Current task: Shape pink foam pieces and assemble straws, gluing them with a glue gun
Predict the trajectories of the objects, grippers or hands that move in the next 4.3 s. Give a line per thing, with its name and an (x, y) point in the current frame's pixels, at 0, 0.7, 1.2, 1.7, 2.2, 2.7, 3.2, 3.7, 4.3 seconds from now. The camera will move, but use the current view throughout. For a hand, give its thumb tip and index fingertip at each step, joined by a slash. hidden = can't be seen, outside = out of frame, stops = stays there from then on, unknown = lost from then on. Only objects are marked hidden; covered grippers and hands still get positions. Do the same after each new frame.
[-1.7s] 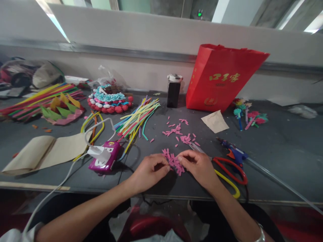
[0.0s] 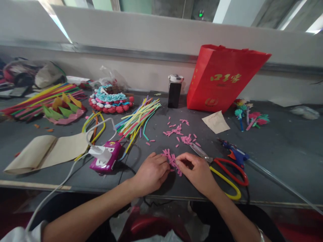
left hand: (168, 170)/(168, 173) (167, 167)/(168, 171) (167, 163)/(166, 166) (170, 163)/(169, 167) (170, 169)/(170, 172) (171, 173)/(165, 180) (167, 173)/(164, 179) (161, 165)/(161, 172) (158, 150)/(156, 156)
right hand: (179, 162)/(176, 165) (175, 167)/(172, 167) (180, 160)/(179, 163) (174, 164)/(172, 166) (175, 172)/(174, 175) (174, 180)/(176, 185) (174, 180)/(174, 184) (176, 184)/(173, 187) (174, 203)/(172, 207)

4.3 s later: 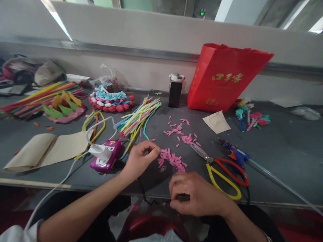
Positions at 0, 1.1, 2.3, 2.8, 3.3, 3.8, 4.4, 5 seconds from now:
left hand: (159, 149)/(156, 155) (162, 151)/(164, 154) (167, 158)/(166, 163) (163, 153)/(164, 154) (169, 163)/(171, 165) (169, 159)/(168, 165) (163, 150)/(172, 146) (166, 152)/(167, 154)
right hand: (174, 203)/(172, 207) (177, 164)/(173, 158) (177, 171)/(176, 176) (187, 157)/(181, 152) (178, 164)/(174, 165) (187, 154)/(184, 155) (167, 214)/(166, 211) (178, 163)/(174, 159)

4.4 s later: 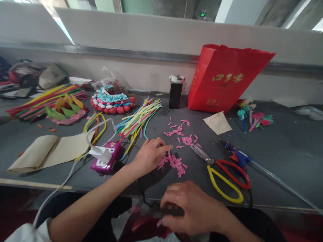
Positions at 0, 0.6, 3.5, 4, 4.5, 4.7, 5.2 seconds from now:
left hand: (163, 151)/(172, 147) (166, 153)/(167, 156) (158, 212)/(159, 215) unknown
right hand: (167, 217)/(166, 214) (178, 165)/(174, 160) (189, 163)/(188, 166) (189, 163)/(188, 167) (191, 161)/(190, 166) (185, 164)/(183, 168) (194, 150)/(192, 148)

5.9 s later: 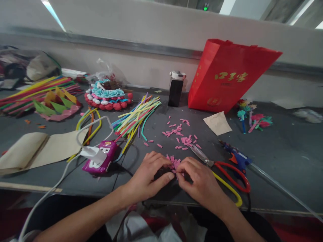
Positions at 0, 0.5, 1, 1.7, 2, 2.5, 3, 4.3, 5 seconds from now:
left hand: (171, 175)/(172, 171) (166, 167)/(164, 174) (156, 156)/(154, 164) (162, 161)/(159, 168) (171, 169)/(169, 169) (169, 169)/(168, 176) (167, 167)/(165, 169) (166, 170)/(165, 173) (166, 172)/(164, 180)
right hand: (181, 171)/(180, 176) (183, 174)/(183, 178) (185, 201)/(186, 210) (183, 160)/(182, 163) (174, 168)/(173, 170) (175, 169)/(172, 173) (180, 166)/(178, 170) (179, 159)/(178, 163) (171, 174)/(169, 178)

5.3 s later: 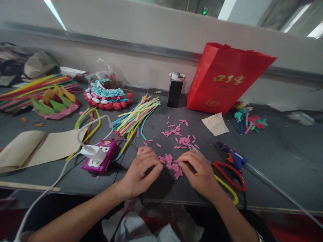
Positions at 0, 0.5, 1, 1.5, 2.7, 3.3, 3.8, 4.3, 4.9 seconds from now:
scissors with red and yellow handles: (220, 173) (220, 173) (220, 173) (220, 173) (213, 170) (231, 170) (241, 179) (229, 176) (229, 176)
bunch of small pink foam pieces: (179, 134) (179, 134) (177, 135) (175, 142) stops
left hand: (162, 167)/(162, 174) (170, 191)/(167, 193) (164, 178)/(162, 183) (160, 178)/(160, 183) (148, 148)/(150, 144) (159, 141)/(166, 135) (149, 135)/(157, 132) (155, 144)/(159, 145) (162, 160)/(166, 160)
right hand: (179, 166)/(176, 168) (190, 150)/(186, 147) (186, 133)/(187, 128) (171, 122)/(173, 120) (215, 179)/(211, 164) (232, 176)/(231, 165) (213, 160)/(206, 149) (186, 152)/(178, 145) (175, 155)/(172, 157)

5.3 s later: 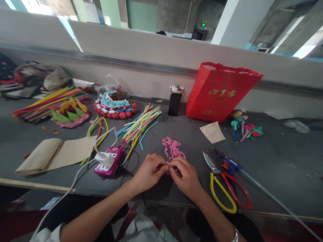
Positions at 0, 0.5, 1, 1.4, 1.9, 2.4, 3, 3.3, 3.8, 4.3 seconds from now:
left hand: (169, 167)/(167, 170) (160, 211)/(153, 214) (168, 188)/(168, 190) (167, 187)/(163, 194) (167, 181)/(164, 188) (164, 170)/(160, 178) (166, 171)/(165, 174) (161, 171)/(158, 179) (168, 239)/(162, 233) (165, 235)/(161, 231)
right hand: (172, 168)/(169, 169) (184, 176)/(185, 180) (175, 187)/(174, 190) (172, 191)/(172, 189) (171, 183)/(171, 187) (172, 164)/(172, 165) (170, 171)/(166, 172) (177, 172)/(176, 177) (184, 158)/(184, 162) (186, 132)/(189, 129)

